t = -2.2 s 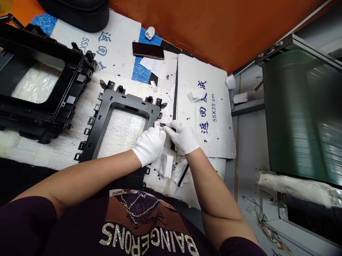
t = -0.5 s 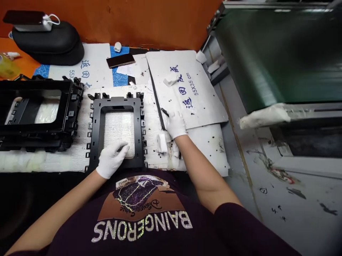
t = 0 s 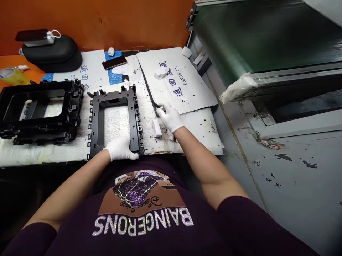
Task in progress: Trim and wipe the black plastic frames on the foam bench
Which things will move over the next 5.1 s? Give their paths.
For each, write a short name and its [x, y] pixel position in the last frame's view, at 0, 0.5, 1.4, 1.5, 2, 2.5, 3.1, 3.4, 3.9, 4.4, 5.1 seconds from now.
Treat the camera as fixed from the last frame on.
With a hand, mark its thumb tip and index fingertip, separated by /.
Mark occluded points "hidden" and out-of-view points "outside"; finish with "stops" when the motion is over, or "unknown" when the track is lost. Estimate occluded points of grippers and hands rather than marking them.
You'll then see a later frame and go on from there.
black plastic frame: [115, 124] [117, 138] [117, 146] [117, 146] [115, 144] [115, 143] [117, 140] [118, 143] [120, 142] [121, 141] [122, 139]
black trimming knife: [158, 107] [159, 182] [157, 184] [157, 185] [155, 187] [154, 182] [148, 199] [147, 198] [147, 200] [155, 198] [149, 201]
left hand: [138, 156]/[134, 146] [139, 186]/[137, 170] [141, 192]/[137, 178] [141, 192]/[137, 178] [139, 192]/[134, 181] [138, 192]/[134, 177] [137, 192]/[134, 175] [137, 197]/[136, 183] [136, 195]/[135, 182] [136, 195]/[137, 181] [138, 193]/[135, 178]
right hand: [158, 110]/[156, 107] [160, 182]/[154, 183] [157, 186]/[153, 189] [156, 186]/[153, 189] [152, 188]/[149, 186] [153, 183]/[151, 180] [151, 199]/[157, 198] [147, 203]/[156, 198] [146, 208]/[158, 201] [152, 203]/[157, 201] [150, 201]/[157, 206]

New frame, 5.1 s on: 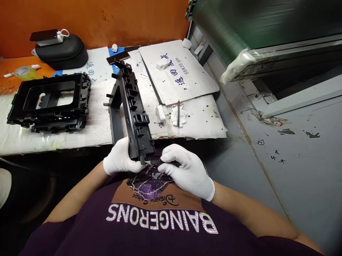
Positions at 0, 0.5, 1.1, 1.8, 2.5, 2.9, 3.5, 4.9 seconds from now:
black plastic frame: [130, 114] [130, 113] [122, 105] [112, 55] [115, 53] [107, 56] [120, 74] [123, 90]
black trimming knife: [156, 163] [157, 160] [168, 140] [157, 158] [161, 159] [170, 164] [211, 119] [157, 142]
left hand: [146, 161]/[143, 150] [146, 161]/[143, 150] [140, 155]/[137, 141] [150, 137]/[149, 121] [147, 130]/[152, 119] [150, 122]/[151, 118] [146, 133]/[142, 114] [118, 111]/[110, 90]
right hand: [157, 163]/[164, 166] [157, 159]/[163, 162] [150, 142]/[158, 137] [137, 165]/[134, 154] [143, 166]/[137, 157] [152, 172]/[167, 174] [186, 117]/[185, 113] [158, 145]/[159, 145]

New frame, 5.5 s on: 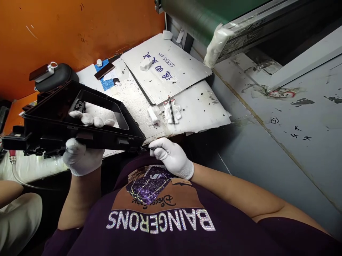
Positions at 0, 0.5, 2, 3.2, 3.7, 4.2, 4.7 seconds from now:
black plastic frame: [80, 121] [126, 104] [133, 112] hidden [125, 120] [123, 118] [127, 120]
black trimming knife: [148, 148] hidden [117, 137] [180, 125] [161, 92] [142, 104] [142, 104]
white wiping sponge: [153, 114] [153, 114] [153, 114] [153, 114] [153, 114] [151, 114] [144, 103]
left hand: [79, 140]/[76, 118] [150, 103]/[145, 97] [105, 107]/[101, 101] unknown
right hand: [153, 147]/[147, 147] [151, 143]/[162, 116] [123, 132]/[126, 110] [169, 120]/[175, 117] [161, 100]/[160, 94] [152, 115]/[153, 114] [145, 103]/[143, 101]

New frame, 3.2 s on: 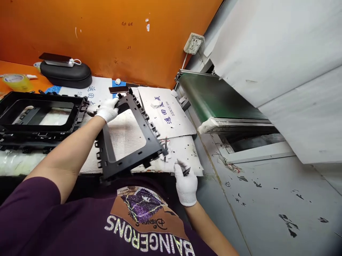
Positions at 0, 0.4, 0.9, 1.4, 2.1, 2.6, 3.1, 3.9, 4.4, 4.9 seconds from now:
black trimming knife: [186, 171] [166, 132] [152, 137] stops
white wiping sponge: [153, 145] [153, 145] [152, 144] [158, 138] [141, 119] [135, 116] [134, 117] [131, 117] [128, 117] [133, 119]
right hand: [174, 161]/[175, 158] [163, 136]/[163, 131] [152, 145]/[153, 144] [160, 139]/[156, 134] [137, 117]/[139, 122] [134, 119]/[134, 119] [131, 118]/[131, 121] stops

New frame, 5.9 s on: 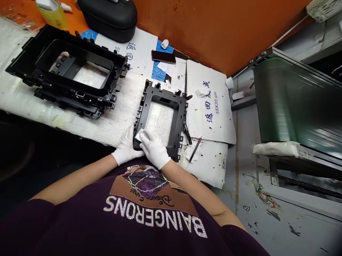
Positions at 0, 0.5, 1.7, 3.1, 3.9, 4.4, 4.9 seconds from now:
white wiping sponge: [139, 135] [138, 140] [138, 144] [145, 112] [148, 99] [147, 101] [148, 86]
right hand: [140, 144]/[137, 138] [139, 147]/[136, 143] [138, 150]/[137, 150] [137, 121]/[142, 113] [148, 106]/[144, 97] [147, 110]/[143, 106] [149, 97]/[144, 91]

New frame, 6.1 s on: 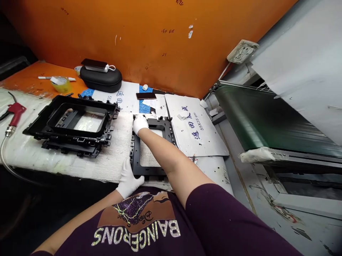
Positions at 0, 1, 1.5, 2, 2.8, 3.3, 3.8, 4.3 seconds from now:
white wiping sponge: hidden [168, 126] [169, 140] hidden hidden hidden hidden [137, 137]
left hand: [141, 175]/[131, 154] [141, 146]/[133, 132] [141, 147]/[133, 132] [142, 147]/[132, 133] [141, 148]/[132, 133] [142, 148]/[133, 134] [141, 149]/[132, 134] [142, 157]/[128, 143]
right hand: [134, 121]/[133, 117] [169, 129]/[163, 126] [168, 145]/[163, 141] [166, 125]/[164, 124] [159, 129]/[156, 124] [160, 127]/[156, 123] [138, 124]/[134, 120] [137, 143]/[133, 138]

